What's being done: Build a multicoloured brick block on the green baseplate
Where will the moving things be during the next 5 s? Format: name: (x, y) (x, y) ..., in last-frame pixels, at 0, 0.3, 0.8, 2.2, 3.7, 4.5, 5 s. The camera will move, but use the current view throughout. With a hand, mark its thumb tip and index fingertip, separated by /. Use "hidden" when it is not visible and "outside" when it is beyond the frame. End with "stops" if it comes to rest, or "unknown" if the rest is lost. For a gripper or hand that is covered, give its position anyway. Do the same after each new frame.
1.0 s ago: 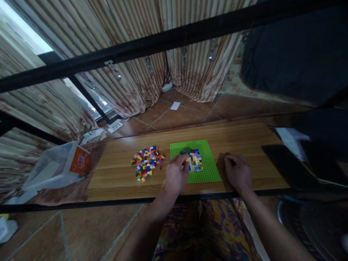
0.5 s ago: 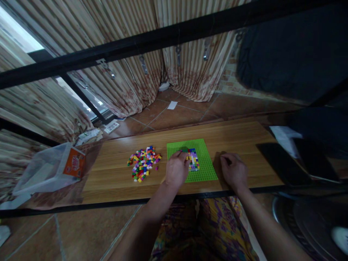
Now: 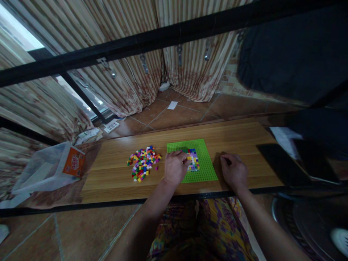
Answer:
blue brick: hidden hidden hidden hidden hidden (170, 172) (190, 163)
left hand: (189, 161)/(189, 160) (188, 160)/(188, 161) (186, 161)/(188, 159) (177, 174)/(181, 168) (148, 174)/(147, 169) (170, 174)/(169, 172) (191, 166)/(186, 163)

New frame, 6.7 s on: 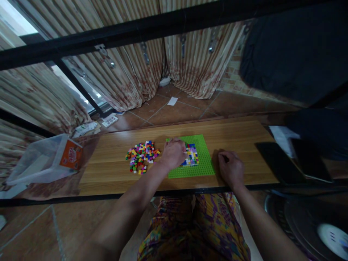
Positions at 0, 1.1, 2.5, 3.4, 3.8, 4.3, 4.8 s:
left hand: (185, 155)/(184, 153) (134, 181)/(136, 178) (144, 168)/(146, 170) (147, 163)/(147, 163) (148, 166)/(147, 166) (145, 164)/(145, 164) (144, 162)/(147, 162)

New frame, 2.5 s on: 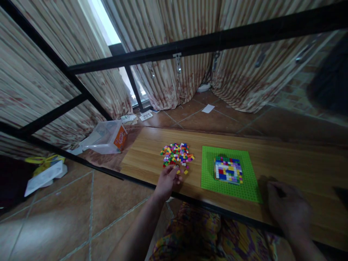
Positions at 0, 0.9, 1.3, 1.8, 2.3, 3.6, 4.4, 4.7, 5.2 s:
left hand: (180, 167)/(179, 169) (181, 163)/(181, 163) (183, 166)/(181, 165) (180, 164)/(179, 163) (177, 161)/(180, 162) (168, 155)/(170, 153) (168, 152)/(171, 145) (167, 151)/(170, 145) (178, 149)/(180, 145)

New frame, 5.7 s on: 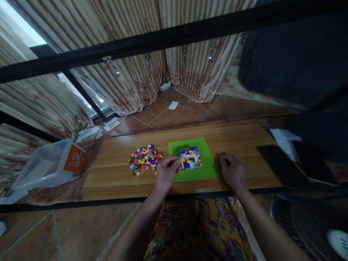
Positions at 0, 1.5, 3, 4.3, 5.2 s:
small yellow brick: (179, 159) (188, 163) (168, 171) (189, 172) (199, 159)
left hand: (182, 161)/(181, 161) (188, 163)/(190, 163) (172, 170)/(173, 166) (129, 170)/(129, 166) (130, 169)/(130, 166)
right hand: (223, 158)/(220, 159) (223, 158)/(220, 160) (206, 162)/(206, 156) (190, 175)/(189, 169) (200, 160)/(200, 159)

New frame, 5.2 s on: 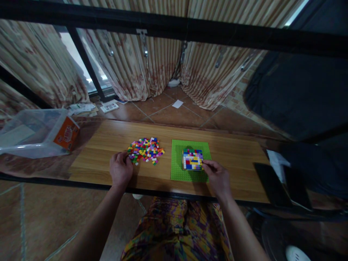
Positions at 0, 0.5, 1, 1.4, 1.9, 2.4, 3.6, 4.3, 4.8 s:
small yellow brick: (202, 162) (202, 162) (199, 170) (159, 166) (154, 164) hidden hidden hidden hidden
magenta brick: hidden hidden hidden hidden hidden (161, 156) (161, 159) (168, 168) (178, 182)
left hand: (128, 157)/(128, 154) (128, 157)/(129, 154) (127, 158)/(130, 155) (127, 158)/(130, 155) (127, 158)/(131, 155) (130, 161)/(136, 158) (148, 146)/(153, 146) (169, 172)/(171, 170) (180, 185)/(180, 189)
right hand: (203, 164)/(203, 163) (202, 162)/(204, 163) (199, 170)/(199, 172) (160, 169)/(159, 168) (158, 165)/(157, 164) (165, 155)/(162, 152) (162, 160)/(160, 159) (169, 170)/(168, 168) (181, 183)/(175, 182)

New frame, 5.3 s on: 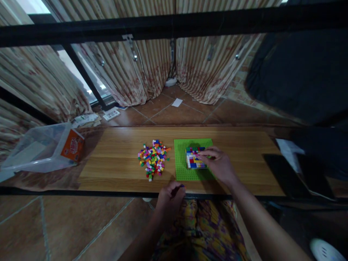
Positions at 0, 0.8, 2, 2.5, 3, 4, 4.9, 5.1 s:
left hand: (187, 188)/(185, 195) (185, 188)/(185, 195) (196, 172)/(200, 162) (199, 171)/(202, 162) (201, 171)/(203, 161) (190, 176)/(190, 164) stops
right hand: (198, 155)/(198, 156) (196, 156)/(196, 156) (202, 159)/(194, 157) (201, 160)/(194, 157) (201, 161)/(194, 157) (205, 166)/(196, 158) (193, 158)/(190, 160) (206, 156)/(203, 156)

